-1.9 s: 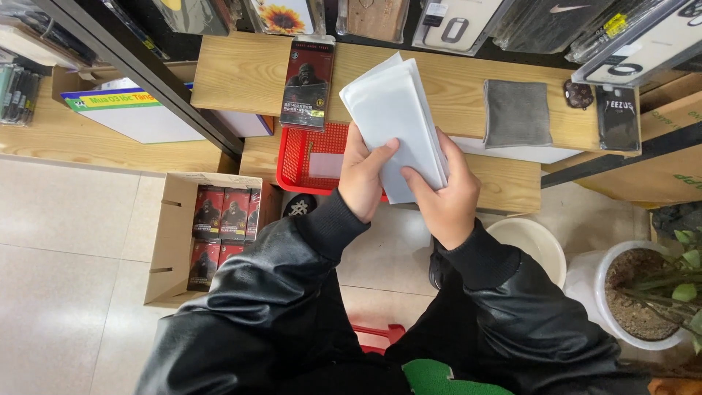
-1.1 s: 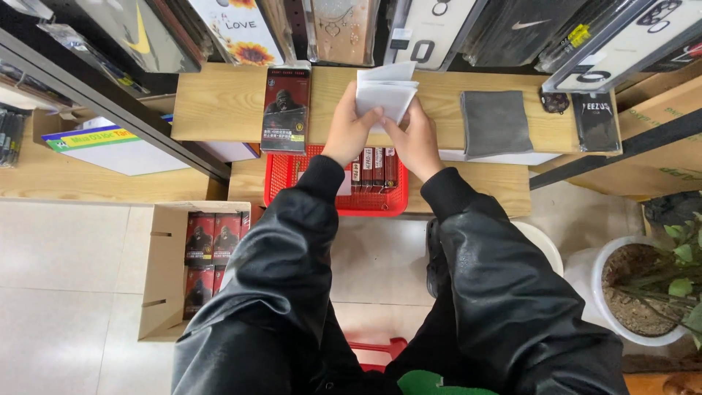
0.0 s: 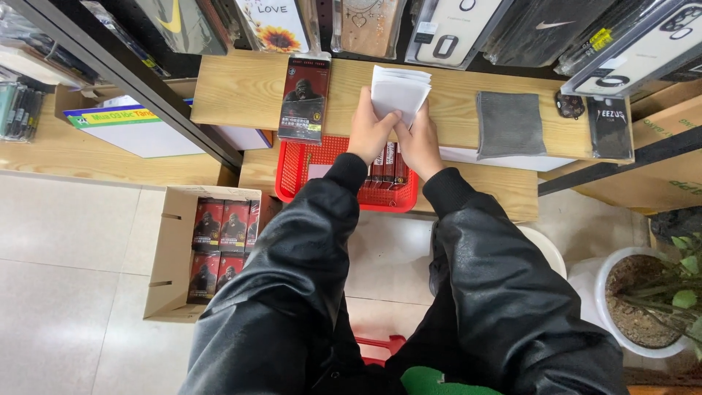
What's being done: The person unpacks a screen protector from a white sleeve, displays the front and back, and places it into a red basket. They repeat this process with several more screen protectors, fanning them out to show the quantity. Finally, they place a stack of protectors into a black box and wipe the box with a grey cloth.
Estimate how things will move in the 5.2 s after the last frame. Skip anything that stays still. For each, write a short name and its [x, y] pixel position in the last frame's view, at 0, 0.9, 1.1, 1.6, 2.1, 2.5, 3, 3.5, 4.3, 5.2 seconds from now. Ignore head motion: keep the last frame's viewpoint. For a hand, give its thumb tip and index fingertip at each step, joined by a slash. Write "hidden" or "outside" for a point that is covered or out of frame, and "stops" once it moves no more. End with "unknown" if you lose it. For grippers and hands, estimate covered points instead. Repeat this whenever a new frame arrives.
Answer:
stack of screen protectors in white sleeves: [399, 95] [386, 97] [383, 99] [432, 105] [453, 116] [453, 137] [503, 104] [456, 136] [464, 130] [433, 137]
black and red screen protector box: [304, 99] [304, 99] [304, 99] [306, 93] [387, 138] [392, 160] [389, 184] [378, 194] stops
left hand: [396, 112]/[384, 96] [412, 107]/[367, 83] [415, 112]/[365, 86] [330, 122]/[291, 84] [395, 202]/[377, 121] [391, 182]/[390, 124] [377, 186]/[383, 146] [369, 189]/[370, 146] [375, 197]/[383, 160] [380, 194]/[377, 151]
right hand: [394, 118]/[405, 99] [384, 132]/[392, 121] [389, 136]/[391, 141] [414, 118]/[415, 115] [443, 127]/[435, 122] [444, 161]/[435, 151] [470, 136]/[459, 102] [430, 157]/[428, 146] [443, 161]/[439, 133] [412, 175]/[406, 155]

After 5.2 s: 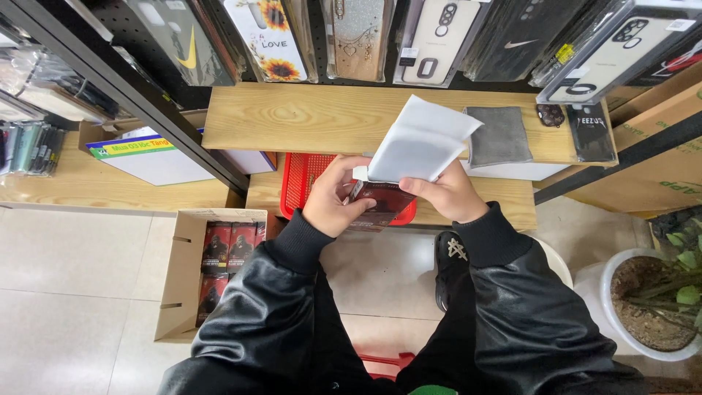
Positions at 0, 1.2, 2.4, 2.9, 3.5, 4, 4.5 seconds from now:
stack of screen protectors in white sleeves: [420, 145] [395, 172] [387, 179] hidden hidden hidden hidden
right hand: [404, 180]/[397, 162] [412, 166]/[407, 164] [399, 179]/[395, 178] [397, 182]/[395, 177] [399, 186]/[394, 189] [406, 168]/[397, 175] [401, 175]/[395, 186]

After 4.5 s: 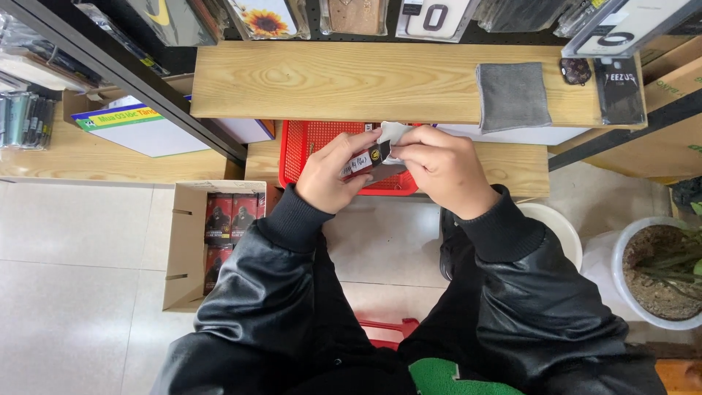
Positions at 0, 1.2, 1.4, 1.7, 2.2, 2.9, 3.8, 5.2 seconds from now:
stack of screen protectors in white sleeves: hidden [384, 158] [386, 158] [381, 160] [386, 160] [395, 161] [392, 156] [384, 137]
left hand: [371, 177]/[380, 134] [361, 163]/[359, 126] [362, 163]/[362, 128] [362, 161]/[356, 127] [365, 164]/[364, 131] [364, 165]/[369, 133] [368, 166]/[373, 129] [367, 164]/[356, 126]
right hand: [403, 146]/[396, 158] [384, 159]/[386, 149] [384, 159]/[388, 151] [386, 155]/[385, 153] [380, 159]/[387, 154] [383, 164]/[396, 154] [379, 158]/[389, 146] [388, 149]/[399, 133]

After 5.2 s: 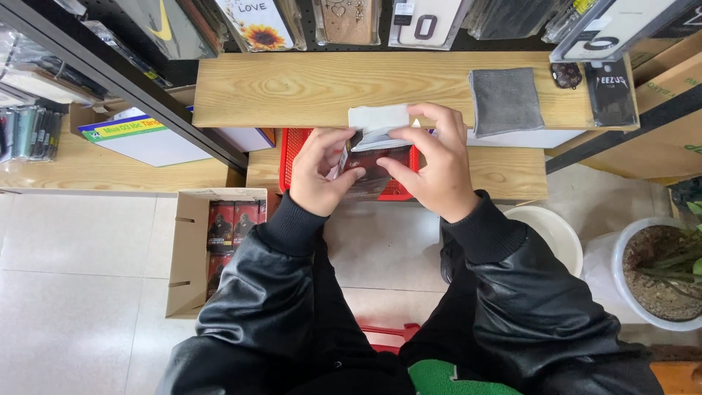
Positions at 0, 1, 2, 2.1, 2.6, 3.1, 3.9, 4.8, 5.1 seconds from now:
black and red screen protector box: [375, 165] [372, 205] [379, 214] [379, 215] [381, 185] [355, 187] [351, 177] [344, 184] [352, 177]
grey cloth: [506, 101] [506, 101] [506, 101] [506, 101] [506, 101] [506, 101] [469, 118] [362, 188] [377, 162]
left hand: [363, 168]/[351, 132] [346, 155]/[345, 134] [357, 161]/[380, 166] [352, 157]/[378, 158] [409, 202]/[380, 135] [360, 178]/[339, 126] [325, 147]/[350, 133] [315, 157]/[335, 155] [328, 149]/[350, 141]
right hand: [382, 153]/[392, 137] [389, 165]/[399, 131] [405, 164]/[404, 166] [399, 164]/[402, 162] [396, 155]/[406, 152] [515, 111]/[520, 127] [434, 168]/[442, 160] [359, 228]/[358, 234] [371, 202]/[362, 168]

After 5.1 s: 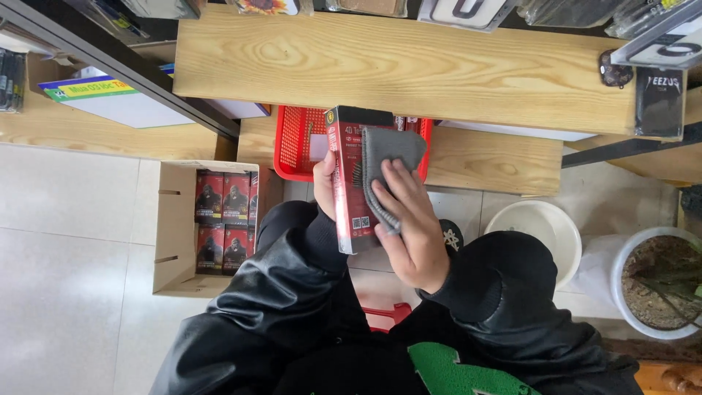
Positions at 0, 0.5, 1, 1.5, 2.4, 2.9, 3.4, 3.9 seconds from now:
black and red screen protector box: [360, 178] [373, 187] [370, 203] [391, 244] [389, 237] [404, 228] [415, 229] [389, 241]
grey cloth: [392, 173] [375, 221] [370, 246] [409, 189] [432, 238] [433, 196] [444, 190] [428, 216]
left hand: [334, 145]/[359, 135] [350, 157]/[394, 140] [339, 169]/[379, 138] [378, 205]/[401, 177] [413, 274]/[422, 199] [412, 261]/[418, 187] [406, 281]/[420, 195] [408, 257]/[395, 196]
right hand: [381, 222]/[374, 182] [358, 282]/[343, 231] [353, 309]/[342, 262] [400, 238]/[395, 183] [464, 286]/[411, 246] [458, 243]/[425, 196] [470, 194]/[425, 169] [463, 260]/[420, 221]

